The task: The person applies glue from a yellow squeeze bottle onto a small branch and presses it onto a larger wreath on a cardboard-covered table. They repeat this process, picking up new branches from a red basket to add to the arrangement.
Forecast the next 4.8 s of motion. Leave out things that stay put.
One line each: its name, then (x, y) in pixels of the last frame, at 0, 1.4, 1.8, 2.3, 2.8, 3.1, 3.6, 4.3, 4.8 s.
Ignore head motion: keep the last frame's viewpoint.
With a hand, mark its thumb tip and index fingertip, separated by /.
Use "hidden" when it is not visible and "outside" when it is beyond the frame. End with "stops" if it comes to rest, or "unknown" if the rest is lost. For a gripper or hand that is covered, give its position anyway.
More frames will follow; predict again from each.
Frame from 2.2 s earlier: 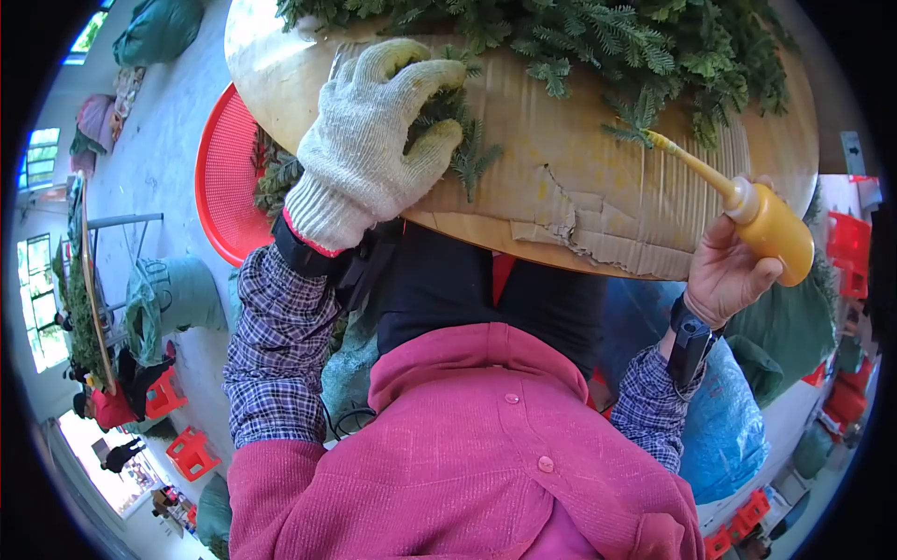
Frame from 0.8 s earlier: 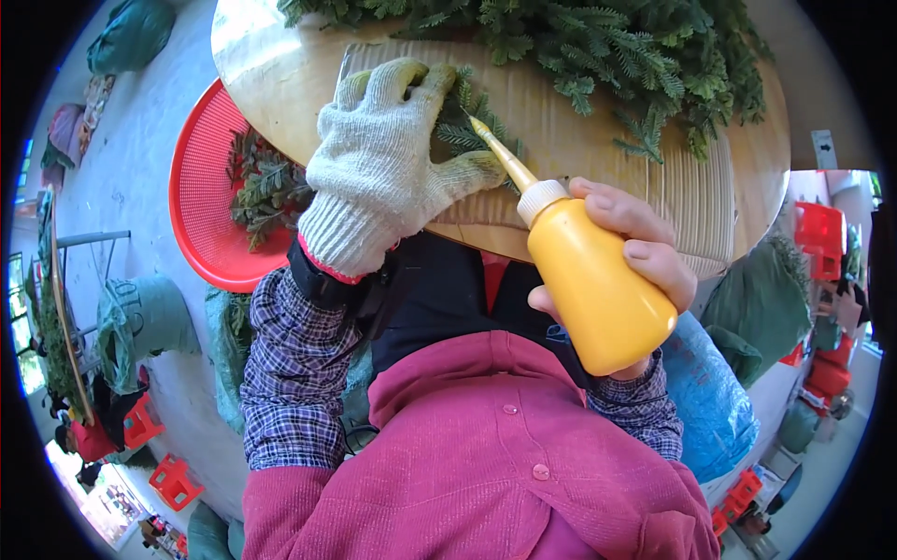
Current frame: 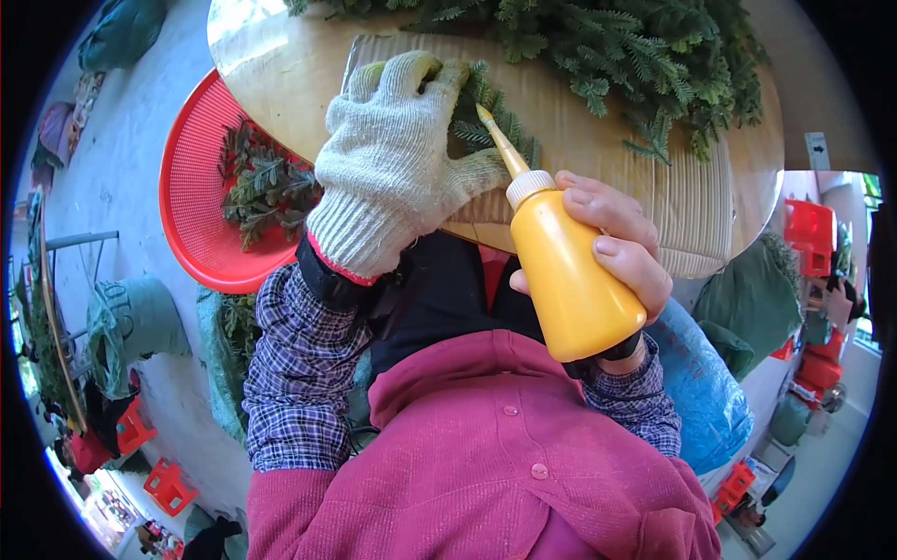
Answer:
yellow squeeze bottle: (568, 262) (606, 282) (617, 283) (628, 289) (632, 295) (636, 305) (642, 321) (645, 334) (645, 350)
left hand: (482, 150)/(463, 60) (483, 158)/(453, 63) (482, 161)/(450, 63) (472, 156)/(445, 60) (452, 152)/(448, 93) (438, 150)/(452, 112) (464, 146)/(453, 73) (429, 141)/(454, 106) (429, 141)/(455, 112)
right hand: (508, 275)/(595, 248) (541, 297)/(644, 263) (548, 304)/(658, 264) (560, 317)/(670, 265) (565, 323)/(672, 272) unknown

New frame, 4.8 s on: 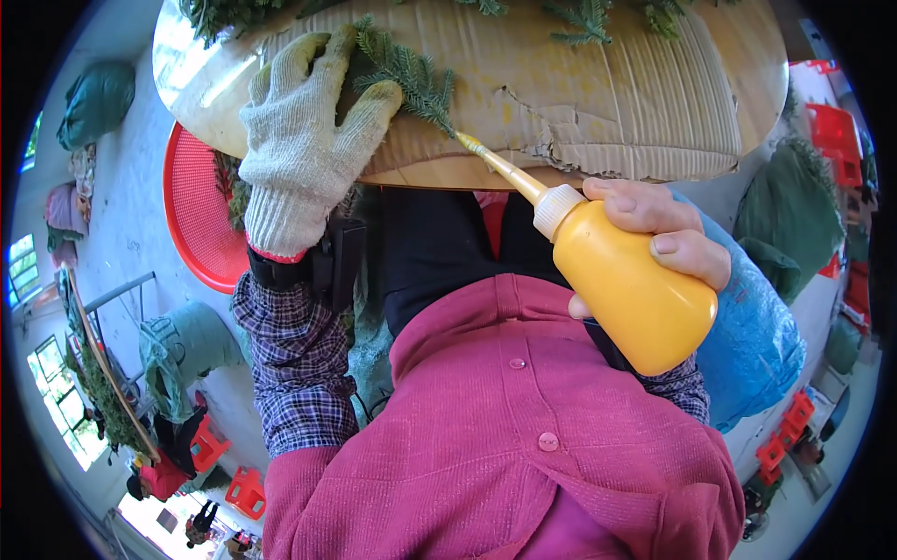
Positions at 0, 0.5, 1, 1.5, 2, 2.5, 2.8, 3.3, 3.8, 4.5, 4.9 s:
yellow squeeze bottle: (625, 274) (719, 232) (740, 154) (728, 151) (724, 151) (731, 144) (738, 147) (740, 167) (730, 174) (656, 156) (573, 115)
small fir sprig: (404, 74) (399, 83) (278, 131) hidden hidden hidden hidden hidden hidden hidden hidden
small fir sprig: hidden hidden hidden hidden hidden (399, 53) (403, 54) (399, 38) (419, 50) (403, 57) (398, 53)
left hand: (358, 106)/(369, 71) (394, 98)/(364, 15) (253, 153)/(236, 128) (246, 44)/(212, 11) outside (448, 139)/(459, 82) (427, 106)/(409, 45) (434, 80)/(421, 49) (425, 77)/(384, 19) (426, 90)/(339, 13) (438, 95)/(315, 9)
right hand: (552, 307)/(670, 248) (665, 279)/(753, 195) (724, 190)/(760, 116) (705, 184)/(745, 116) (701, 188)/(743, 116) (714, 181)/(746, 106) (720, 181)/(758, 108) (727, 231)/(763, 107) (700, 254)/(766, 118) (584, 251)/(695, 100) (507, 193)/(592, 50)

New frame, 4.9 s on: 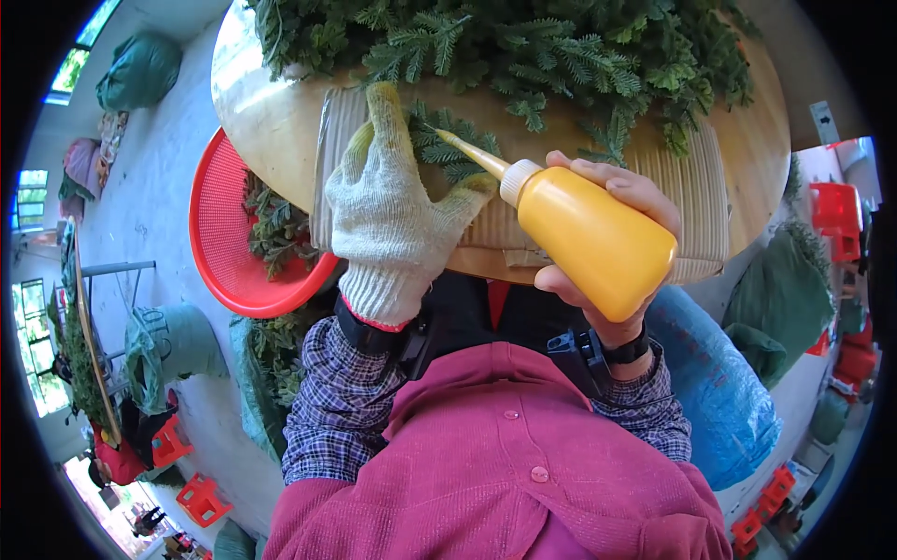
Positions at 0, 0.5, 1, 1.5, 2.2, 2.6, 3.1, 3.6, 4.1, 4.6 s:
yellow squeeze bottle: (584, 234) (563, 226) (556, 224) (558, 232) (574, 243) (583, 249) (593, 258) (603, 269) (615, 283) (625, 294)
right hand: (522, 288)/(609, 182) (503, 280)/(587, 174) (497, 269)/(569, 176) (500, 268)/(570, 184) unknown

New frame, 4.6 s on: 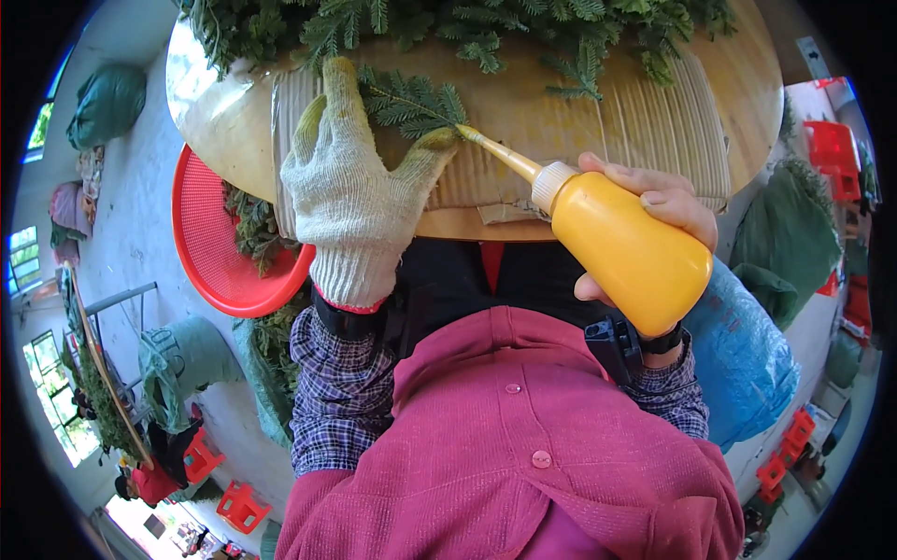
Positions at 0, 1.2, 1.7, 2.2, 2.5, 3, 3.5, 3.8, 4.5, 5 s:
yellow squeeze bottle: (619, 242) (647, 260) (753, 181) (739, 159) (737, 163) (731, 170) (734, 162) (733, 163) (737, 165) (600, 227)
small fir sprig: (411, 105) (418, 106) (448, 123) (201, 209) hidden hidden hidden hidden hidden hidden
small fir sprig: hidden hidden hidden hidden hidden hidden (354, 152) (398, 145) (404, 132) (402, 129)
left hand: (441, 140)/(341, 61) (438, 139)/(349, 65) (459, 155)/(441, 66) (245, 200)/(200, 173) (233, 161)/(198, 133) (317, 62)/(311, 22) (306, 116)/(335, 90) (346, 100)/(366, 64) (401, 153)/(352, 108) (404, 157)/(361, 120)
right hand: (557, 296)/(643, 197) (592, 303)/(670, 219) (747, 223)/(752, 137) (746, 196)/(747, 130) (740, 202)/(742, 132) (735, 210)/(736, 129) (738, 198)/(738, 122) (737, 199)/(739, 123) (745, 207)/(748, 132) (537, 300)/(631, 178)

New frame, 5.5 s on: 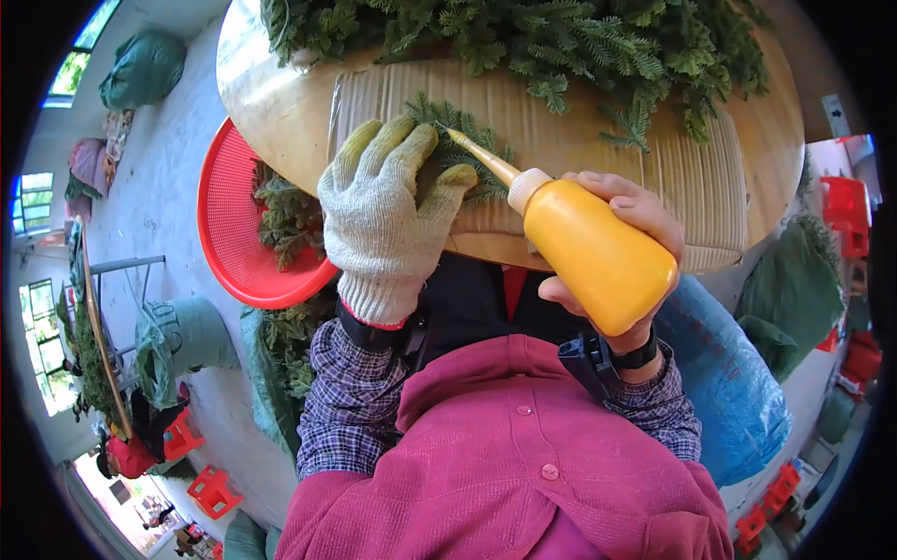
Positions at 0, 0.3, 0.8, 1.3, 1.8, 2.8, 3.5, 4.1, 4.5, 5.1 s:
yellow squeeze bottle: (589, 246) (576, 239) (575, 244) (575, 240) (567, 238) (587, 259) (601, 275) (612, 297) (616, 313) (629, 333)
right hand: (527, 289)/(612, 203) (514, 286)/(600, 191) (518, 279)/(591, 205) (517, 280)/(595, 200) (511, 273)/(583, 196) (533, 293)/(603, 228) (545, 308)/(617, 246) (553, 331)/(634, 268) (559, 346)/(642, 286) (571, 361)/(654, 309)

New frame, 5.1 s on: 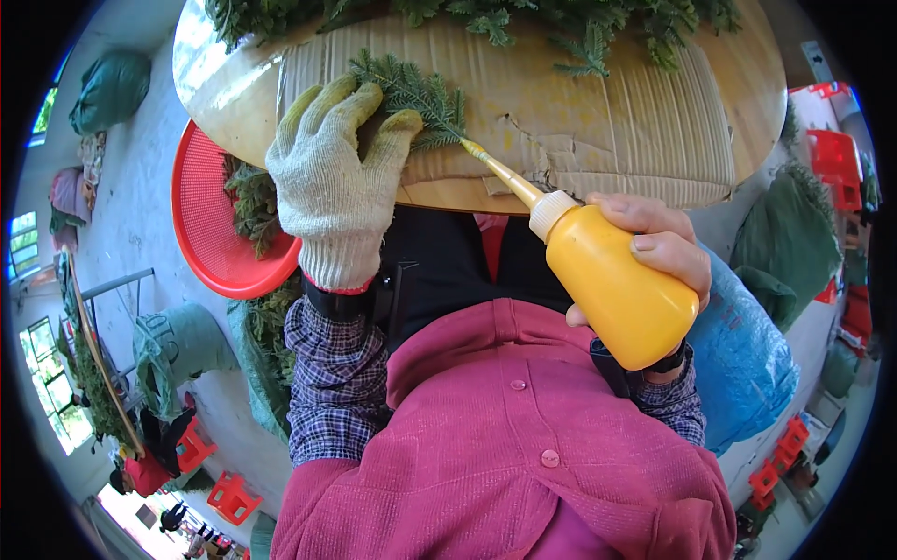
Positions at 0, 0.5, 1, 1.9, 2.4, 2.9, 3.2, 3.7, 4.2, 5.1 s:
yellow squeeze bottle: (611, 274) (621, 282) (677, 243) (698, 175) (692, 178) (689, 173) (691, 177) stops
small fir sprig: (412, 99) (414, 109) (417, 120) hidden hidden hidden hidden hidden hidden hidden
slender fir sprig: hidden hidden hidden hidden hidden hidden (357, 31) (365, 84) (375, 86) (417, 91)
right hand: (551, 313)/(635, 243) (565, 323)/(644, 253) (612, 307)/(705, 210) (662, 231)/(718, 138) (665, 232)/(709, 131) (664, 225)/(708, 130) (668, 225)/(706, 128) (671, 233)/(712, 132) stops

